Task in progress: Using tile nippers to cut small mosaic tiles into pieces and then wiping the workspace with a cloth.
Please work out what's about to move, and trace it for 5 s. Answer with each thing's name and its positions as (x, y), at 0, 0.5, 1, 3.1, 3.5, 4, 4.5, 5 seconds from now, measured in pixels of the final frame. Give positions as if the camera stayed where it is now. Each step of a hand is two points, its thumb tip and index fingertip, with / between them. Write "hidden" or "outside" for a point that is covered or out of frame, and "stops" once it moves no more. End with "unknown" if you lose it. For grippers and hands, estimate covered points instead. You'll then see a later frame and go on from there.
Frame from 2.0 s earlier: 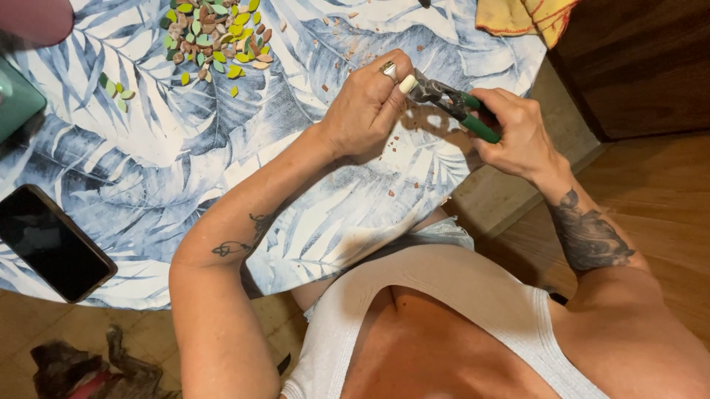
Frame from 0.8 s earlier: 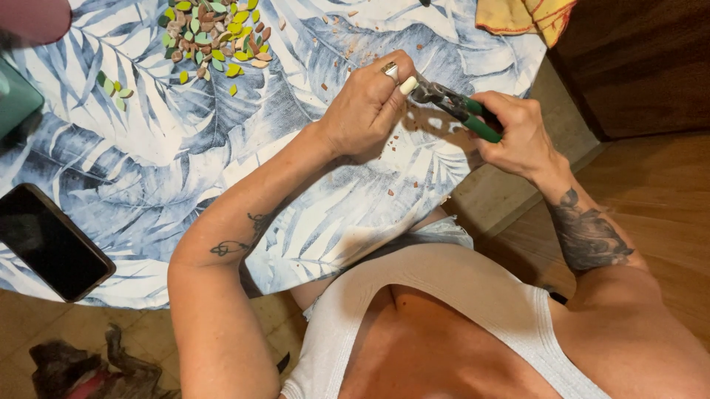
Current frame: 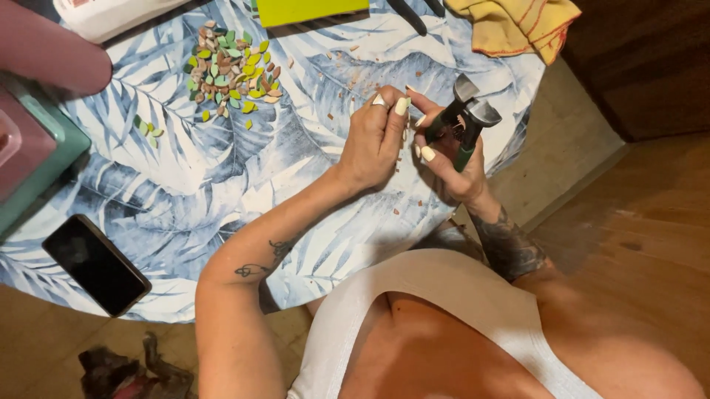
green-handled tile nippers: (464, 120) (458, 115) (454, 122) (202, 67) (107, 71) (59, 100) (63, 99) (101, 89)
yellow cloth with red stitching: (517, 25) (517, 25) (517, 25) (480, 28) (399, 59) (329, 173) (368, 84) (334, 73)
left hand: (401, 103)/(410, 117) (396, 111)/(412, 114) (401, 97)/(402, 113) (267, 101)/(271, 26) (184, 88)/(169, 93) (136, 94)/(144, 108) (134, 89)/(142, 100) (168, 95)/(106, 24)
right hand: (425, 151)/(423, 124) (424, 149)/(420, 121) (423, 155)/(421, 128) (497, 10)/(504, 2) (427, 66)/(423, 33) (320, 188)/(293, 180) (355, 82)/(338, 49) (310, 77)/(309, 35)

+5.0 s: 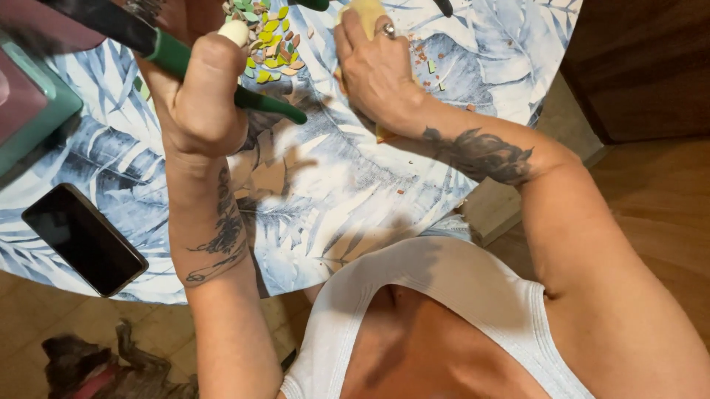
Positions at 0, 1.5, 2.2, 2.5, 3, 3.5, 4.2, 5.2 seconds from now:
green-handled tile nippers: (166, 28) hidden (158, 35) (174, 34) (168, 34) (161, 26) (163, 27) (189, 25)
yellow cloth with red stitching: (364, 61) (350, 210) (435, 104) (369, 110) (434, 83) (487, 71) (383, 134) (416, 182)
right hand: (340, 61)/(347, 18) (332, 228)/(309, 222) (405, 132)/(402, 99) (351, 132)/(340, 102) (421, 75)/(427, 39) (488, 37)/(496, 52) (354, 159)/(346, 129) (404, 200)/(385, 198)

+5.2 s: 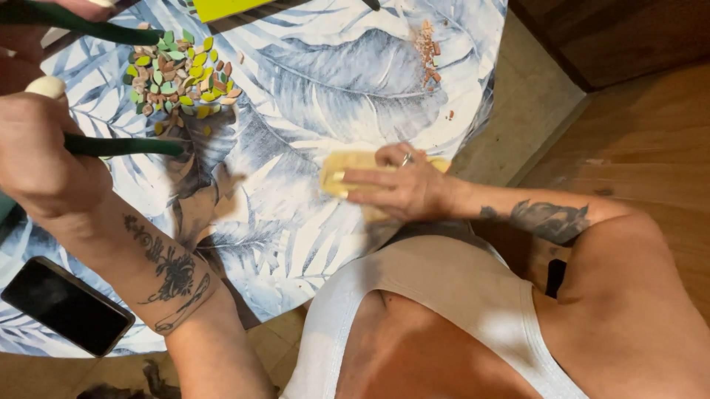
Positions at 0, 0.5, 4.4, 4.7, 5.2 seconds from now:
green-handled tile nippers: (61, 78) (54, 78) (88, 76) (238, 86) outside
yellow cloth with red stitching: (368, 177) (422, 52) hidden (461, 7) (461, 7)
left hand: (65, 80)/(75, 122) (61, 101)/(76, 95) (169, 92)/(127, 69) (304, 111)/(297, 71) (338, 98)/(335, 59)
right hand: (367, 195)/(346, 197) (422, 68)/(401, 71) unknown

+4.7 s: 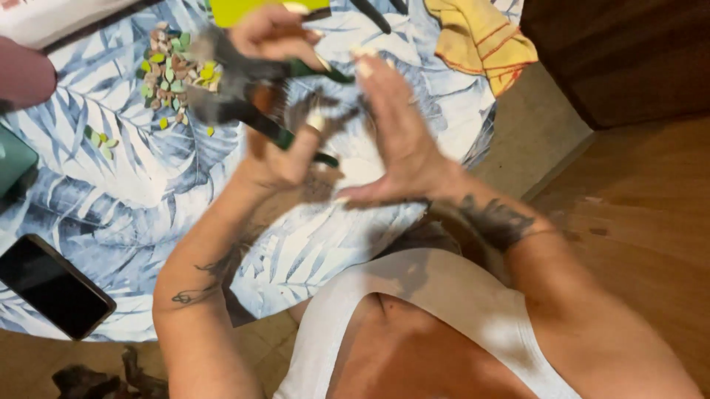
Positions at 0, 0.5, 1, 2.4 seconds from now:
green-handled tile nippers: (264, 98) (389, 22) (390, 17) (378, 18)
left hand: (324, 126)/(321, 88) (357, 114)/(357, 76) (362, 136)/(371, 111) (351, 159)/(382, 150)
right hand: (330, 191)/(366, 75) (382, 83)/(435, 13) (370, 72)/(430, 13) (365, 180)/(339, 107)

